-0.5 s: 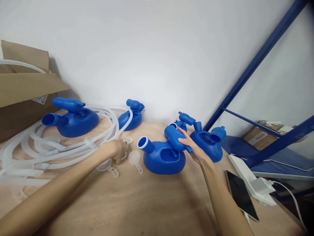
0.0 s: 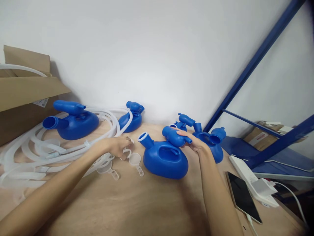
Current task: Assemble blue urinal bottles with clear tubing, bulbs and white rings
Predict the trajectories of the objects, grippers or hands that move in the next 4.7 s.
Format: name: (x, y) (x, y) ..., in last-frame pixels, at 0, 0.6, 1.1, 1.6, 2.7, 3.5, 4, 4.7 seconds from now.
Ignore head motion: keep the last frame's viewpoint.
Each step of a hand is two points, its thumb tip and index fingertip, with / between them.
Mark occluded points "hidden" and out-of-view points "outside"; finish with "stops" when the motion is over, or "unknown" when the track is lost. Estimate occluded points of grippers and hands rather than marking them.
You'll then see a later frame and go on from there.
blue bulb funnel: (175, 136) (170, 135) (170, 135) (167, 132) (157, 138) (145, 135) (148, 132) (162, 139)
white plastic ring: (127, 151) (131, 138) (130, 140) (129, 141) (142, 135) (121, 131) (128, 129) (160, 152)
left hand: (124, 158)/(130, 150) (142, 142)/(145, 133) (139, 145)/(146, 138) (137, 146)/(145, 142) (148, 142)/(149, 119) (130, 126)/(138, 114) (141, 130)/(140, 119) (171, 154)/(160, 142)
right hand: (175, 130)/(170, 129) (168, 128)/(168, 126) (168, 126)/(165, 124) (167, 123)/(164, 125) (157, 142)/(150, 121) (149, 150)/(150, 123) (157, 149)/(161, 115) (168, 158)/(172, 150)

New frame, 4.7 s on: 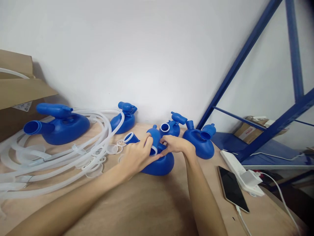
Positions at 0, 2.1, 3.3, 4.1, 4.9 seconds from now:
blue urinal bottle: (158, 163) (155, 152) stops
white plastic ring: (153, 151) (156, 142) stops
clear corrugated tube with cap: hidden (40, 185) hidden (64, 139) (74, 137)
left hand: (161, 153)/(151, 141) (0, 179)/(5, 181) unknown
right hand: (160, 156)/(164, 148) (161, 145)/(159, 138) (160, 143)/(157, 137) (161, 141)/(160, 138) (162, 143)/(159, 140)

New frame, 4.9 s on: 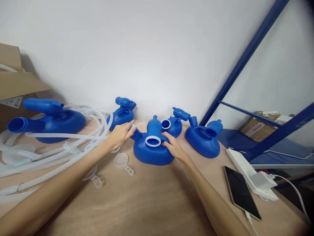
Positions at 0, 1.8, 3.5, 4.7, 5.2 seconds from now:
blue urinal bottle: (153, 151) (153, 152) (163, 136) (155, 149) (152, 150)
blue bulb funnel: (154, 130) (154, 130) (187, 112) (158, 129) (157, 129)
white plastic ring: (153, 141) (153, 141) (196, 122) (158, 140) (157, 139)
left hand: (135, 128)/(135, 120) (141, 134)/(140, 134) unknown

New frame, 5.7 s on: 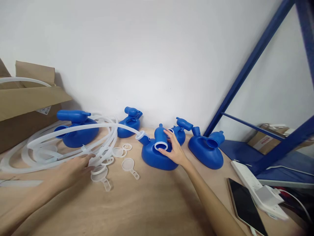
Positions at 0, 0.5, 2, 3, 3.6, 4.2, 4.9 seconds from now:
white plastic ring: (161, 146) (163, 148) (166, 151) stops
clear corrugated tube with cap: (32, 144) (31, 145) (86, 126) (81, 127) (84, 136) (80, 138) (84, 127)
left hand: (95, 164)/(95, 159) (98, 152)/(94, 156) (156, 121)/(152, 120) (154, 123)/(155, 123) (158, 125)/(155, 125) (153, 129)/(157, 127) (153, 127)/(156, 127)
right hand: (159, 148)/(163, 130) (162, 147)/(161, 134) (165, 146)/(161, 135) (167, 143)/(163, 134) stops

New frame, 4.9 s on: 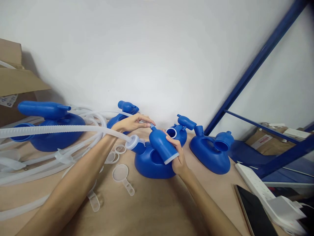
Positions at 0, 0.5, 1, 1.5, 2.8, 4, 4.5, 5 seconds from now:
clear corrugated tube with cap: (34, 130) (43, 131) (20, 138) (27, 131) (11, 134) outside (1, 141) (50, 171)
left hand: (153, 126)/(155, 127) (156, 127)/(155, 131) (146, 124)/(140, 127) (150, 128)/(151, 132) (146, 126)/(146, 127) outside (43, 124)/(39, 127) (86, 136)/(73, 141)
right hand: (171, 147)/(165, 136) (170, 147)/(164, 137) (171, 145)/(165, 135) (171, 146)/(164, 134) (172, 144)/(164, 132) (172, 145)/(167, 132) (170, 145)/(164, 131) (155, 156)/(162, 133)

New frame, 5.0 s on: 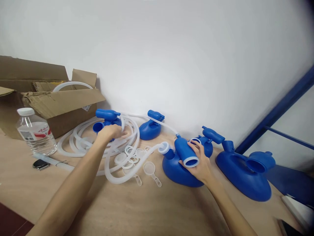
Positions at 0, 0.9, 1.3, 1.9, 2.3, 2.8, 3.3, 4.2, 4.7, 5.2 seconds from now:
blue bulb funnel: (185, 151) (187, 150) (191, 150) (192, 155) (200, 157) (221, 149) (201, 147) (194, 140) (205, 154) (197, 145)
white plastic ring: (191, 162) (191, 160) (195, 159) (194, 167) (207, 167) (221, 149) (196, 140) (185, 128) (188, 146) hidden
clear corrugated tube with cap: (108, 154) (85, 165) (76, 188) (76, 188) (76, 188) (88, 158) (86, 164) (86, 164) (89, 161) (88, 159)
clear lid with strap: (149, 168) (149, 168) (149, 168) (158, 181) (186, 167) (208, 142) (193, 138) (185, 126) (190, 144) (187, 141)
left hand: (128, 135)/(119, 137) (99, 132)/(95, 133) (146, 167)/(147, 169) (153, 188)/(160, 183) (182, 168)/(190, 163) (211, 157)/(204, 147) (195, 148)/(210, 127) (194, 144)/(196, 110) (198, 176)/(213, 142) (189, 127)/(197, 133)
right hand: (179, 160)/(187, 141) (183, 157)/(186, 143) (187, 157)/(191, 143) (185, 161)/(192, 148) (190, 163)/(201, 149) (203, 152)/(211, 135) (184, 168)/(199, 126) (184, 160)/(197, 125) (208, 185)/(198, 135) (192, 169)/(194, 131)

